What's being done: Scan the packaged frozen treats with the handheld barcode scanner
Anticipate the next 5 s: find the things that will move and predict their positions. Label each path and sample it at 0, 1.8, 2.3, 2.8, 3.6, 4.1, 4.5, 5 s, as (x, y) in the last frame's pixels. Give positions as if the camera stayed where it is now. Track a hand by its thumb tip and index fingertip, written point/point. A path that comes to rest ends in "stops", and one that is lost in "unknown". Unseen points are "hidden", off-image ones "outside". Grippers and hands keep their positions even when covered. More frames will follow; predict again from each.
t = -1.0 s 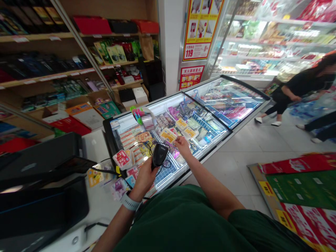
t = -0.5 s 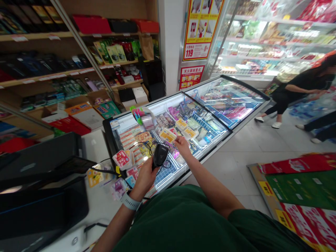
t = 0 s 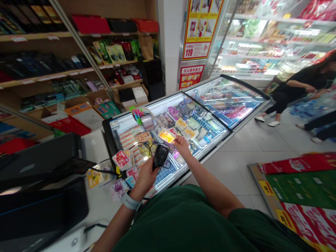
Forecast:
black handheld barcode scanner: (161, 155) (158, 158) (154, 159) (148, 155) (150, 156) (150, 156) (151, 156) (157, 156)
yellow-label treat pack: (167, 136) (182, 143) stops
blue-label treat pack: (131, 181) (131, 181) hidden hidden hidden (158, 161) (159, 161) (164, 141)
left hand: (159, 166)/(159, 157) (155, 170)/(156, 159) (153, 170)/(153, 159) (149, 165)/(147, 158) (151, 166)/(150, 159) (151, 166)/(149, 159) (152, 166)/(151, 159) (155, 168)/(155, 158)

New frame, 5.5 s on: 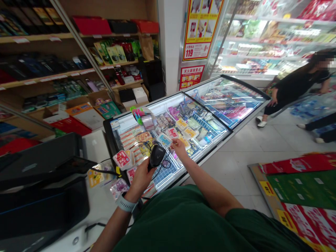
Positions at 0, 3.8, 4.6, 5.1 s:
blue-label treat pack: (164, 141) (172, 132) stops
right hand: (171, 144)/(172, 141) (156, 161)/(154, 161) (171, 143)/(170, 140) (171, 143)/(169, 139)

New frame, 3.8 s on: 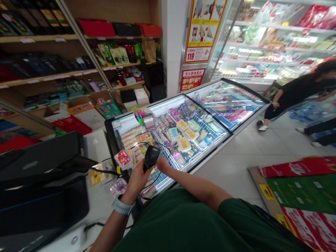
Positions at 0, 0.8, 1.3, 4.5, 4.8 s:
red-label treat pack: hidden (166, 142) (166, 142) (173, 132) (173, 132)
left hand: (152, 166)/(151, 159) (156, 167)/(157, 158) (156, 167)/(156, 158) (148, 171)/(149, 159) (150, 167)/(149, 159)
right hand: (157, 162)/(155, 161) (172, 144)/(171, 140) (172, 144)/(171, 140) unknown

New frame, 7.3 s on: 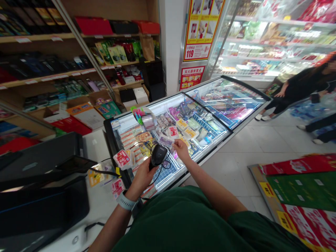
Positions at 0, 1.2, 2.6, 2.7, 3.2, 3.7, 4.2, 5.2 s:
black handheld barcode scanner: (159, 155) (150, 154) (139, 168) (135, 173) (132, 178) (158, 163) (160, 158) (155, 161)
purple-label treat pack: (166, 141) (155, 139) (172, 132) stops
pink-red-label treat pack: (122, 158) (122, 158) (122, 158) (120, 160) (139, 150) (157, 140) (159, 138) (155, 143)
left hand: (158, 166)/(157, 157) (151, 165)/(150, 157) (142, 180)/(138, 170) (139, 184)/(136, 175) (136, 192)/(132, 181) (161, 174)/(156, 165) (164, 169)/(159, 160) (159, 173)/(155, 164)
right hand: (173, 145)/(173, 143) (163, 140)/(162, 137) (124, 162)/(125, 154) (116, 169)/(119, 159) (133, 155)/(132, 152) (164, 137)/(161, 138) (164, 134)/(161, 135) (162, 139)/(159, 138)

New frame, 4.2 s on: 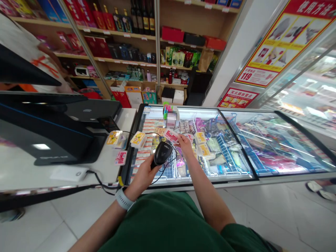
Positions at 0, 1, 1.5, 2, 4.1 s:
black handheld barcode scanner: (162, 153) (156, 153) (158, 154) (159, 152) (144, 154)
pink-red-label treat pack: (172, 137) (166, 139) (167, 140) (182, 140) (193, 154)
left hand: (160, 165)/(160, 155) (154, 165)/(155, 156) (155, 166)/(157, 157) (158, 164)/(158, 156) (143, 165)/(144, 157)
right hand: (178, 136)/(175, 135) (173, 139)/(172, 137) (173, 140)/(172, 138) (187, 145)/(186, 141) unknown

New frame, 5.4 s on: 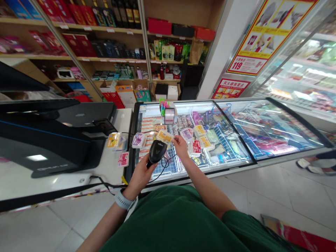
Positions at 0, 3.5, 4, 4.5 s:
yellow-label treat pack: (165, 137) (179, 135) stops
purple-label treat pack: (138, 140) hidden hidden (158, 138)

